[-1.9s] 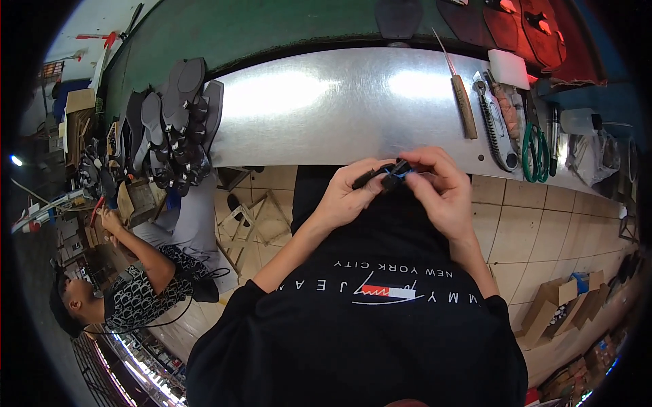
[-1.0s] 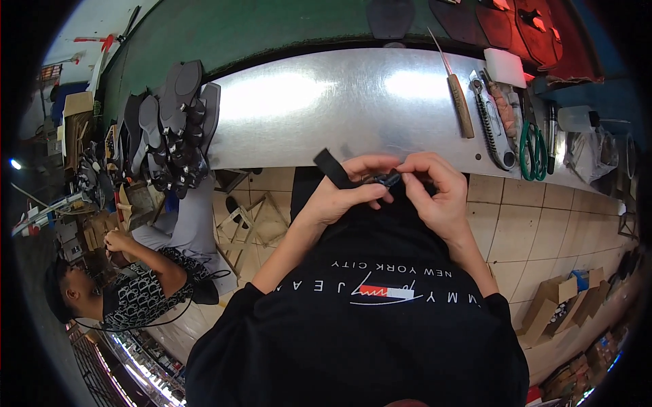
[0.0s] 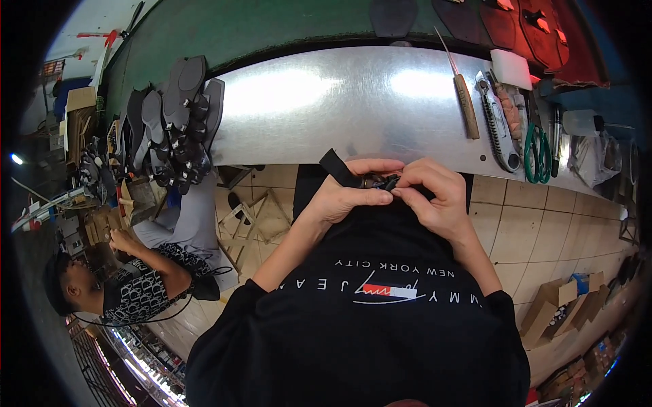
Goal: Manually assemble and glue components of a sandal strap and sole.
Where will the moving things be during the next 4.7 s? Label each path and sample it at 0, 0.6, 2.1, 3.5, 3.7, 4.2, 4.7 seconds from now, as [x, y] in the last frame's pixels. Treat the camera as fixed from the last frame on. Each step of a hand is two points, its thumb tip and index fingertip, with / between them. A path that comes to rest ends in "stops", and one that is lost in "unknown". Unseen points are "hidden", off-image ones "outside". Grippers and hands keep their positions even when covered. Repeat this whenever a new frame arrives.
black webbing strap with buckle: [381, 183] [376, 176] [385, 169] [396, 185] [400, 189] [407, 183] [410, 185]
left hand: [390, 200]/[399, 167] [391, 196]/[393, 161] [384, 178]/[378, 160] [385, 192]/[396, 162] [386, 196]/[398, 168] [385, 177]/[393, 178] [376, 190]/[377, 190]
right hand: [403, 190]/[406, 185] [397, 182]/[402, 178] [392, 205]/[396, 148] [421, 179]/[410, 161] [424, 182]/[414, 166] [422, 193]/[428, 186] [441, 187]/[444, 181]

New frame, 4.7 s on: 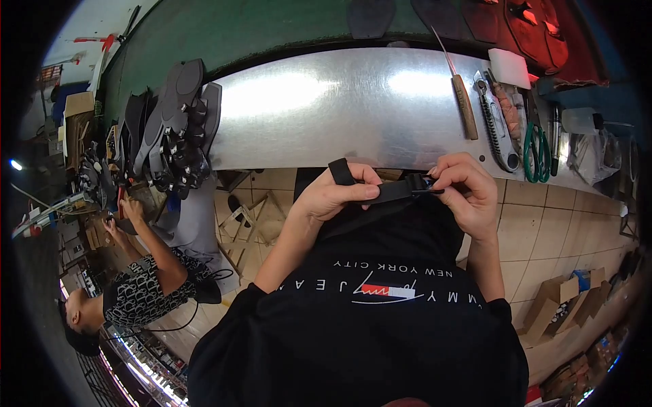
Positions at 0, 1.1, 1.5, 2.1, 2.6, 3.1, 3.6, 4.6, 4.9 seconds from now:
black webbing strap with buckle: [410, 187] [409, 195] [355, 173] [330, 169] [322, 164] [298, 138] [328, 146] [265, 175] [287, 204]
left hand: [375, 193]/[376, 193] [393, 200]/[406, 187] [337, 175]/[371, 168] [312, 169]/[337, 168] [300, 172]/[340, 162] [278, 156]/[337, 139] [302, 140]/[337, 147] [246, 172]/[252, 172] [215, 193]/[226, 196]
right hand: [440, 188]/[443, 183] [424, 219]/[429, 169] [414, 302]/[409, 304] [390, 306]/[390, 299] [390, 303]/[388, 292] [424, 288]/[420, 283] [448, 275]/[456, 264] [493, 313]/[499, 306] [533, 374]/[553, 354]

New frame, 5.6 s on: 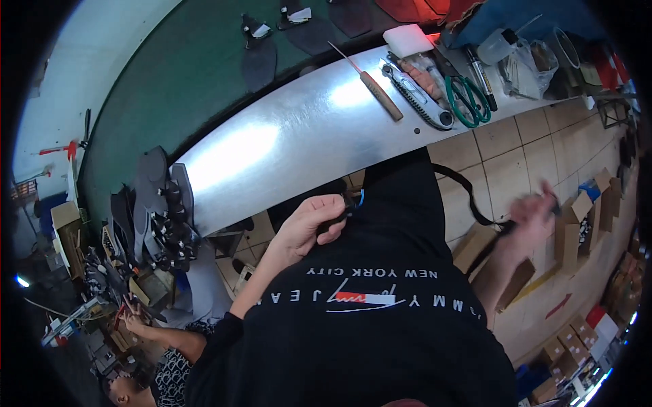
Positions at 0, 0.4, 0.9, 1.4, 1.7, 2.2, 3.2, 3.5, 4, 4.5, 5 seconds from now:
black webbing strap with buckle: [348, 206] [363, 207] [406, 205] [401, 215] [424, 218] [425, 213] [427, 212] [427, 212] [407, 203] [410, 203] [421, 205]
left hand: [344, 202]/[338, 217] [359, 206]/[360, 217] [405, 222]/[417, 194] [396, 221]/[397, 206] [407, 219]/[413, 202] [416, 218]/[425, 203] [426, 209]/[424, 204] [424, 205]/[420, 205] [411, 197]/[407, 198] [411, 197]/[407, 198] [420, 200]/[414, 203]
right hand: [535, 198]/[527, 184] [377, 207]/[368, 194] [435, 191]/[430, 160] [422, 244]/[423, 238] [433, 231]/[425, 235] [431, 226]/[431, 220] [432, 223]/[435, 218] [431, 231]/[433, 221] [437, 307]/[440, 289] [426, 304]/[434, 286] [446, 294]/[447, 287]

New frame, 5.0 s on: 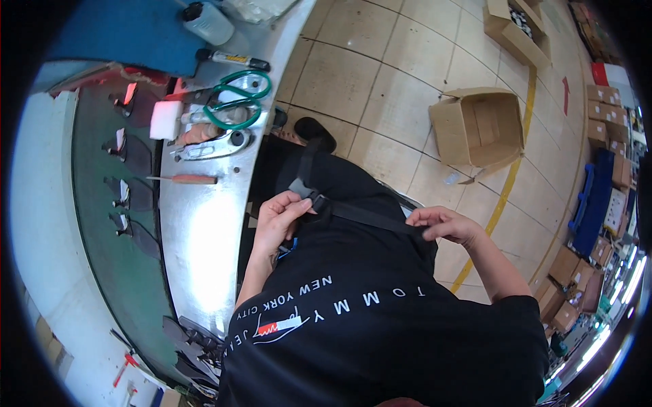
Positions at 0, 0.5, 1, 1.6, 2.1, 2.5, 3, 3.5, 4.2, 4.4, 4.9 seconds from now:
black webbing strap with buckle: [315, 200] [309, 196] [311, 202] [334, 206] [318, 189] [325, 200] [314, 206] [303, 226] [303, 227] [305, 228] [308, 221]
left hand: [307, 201]/[306, 206] [300, 198]/[302, 202] [302, 218]/[302, 219] [307, 219]/[311, 201] [304, 217]/[304, 203] [287, 193]/[280, 183] [319, 222]/[306, 197] [312, 236]/[303, 217] [313, 236]/[297, 209] [315, 240]/[300, 213] [316, 236]/[314, 208]
right hand: [420, 237]/[417, 230] [376, 218]/[384, 227] [325, 183]/[328, 193] [313, 214]/[303, 187] [332, 162]/[320, 178] [338, 176]/[313, 192] [318, 198]/[302, 172] [362, 206]/[366, 200] [320, 222]/[300, 212] [327, 224]/[312, 224] [328, 216]/[317, 215]

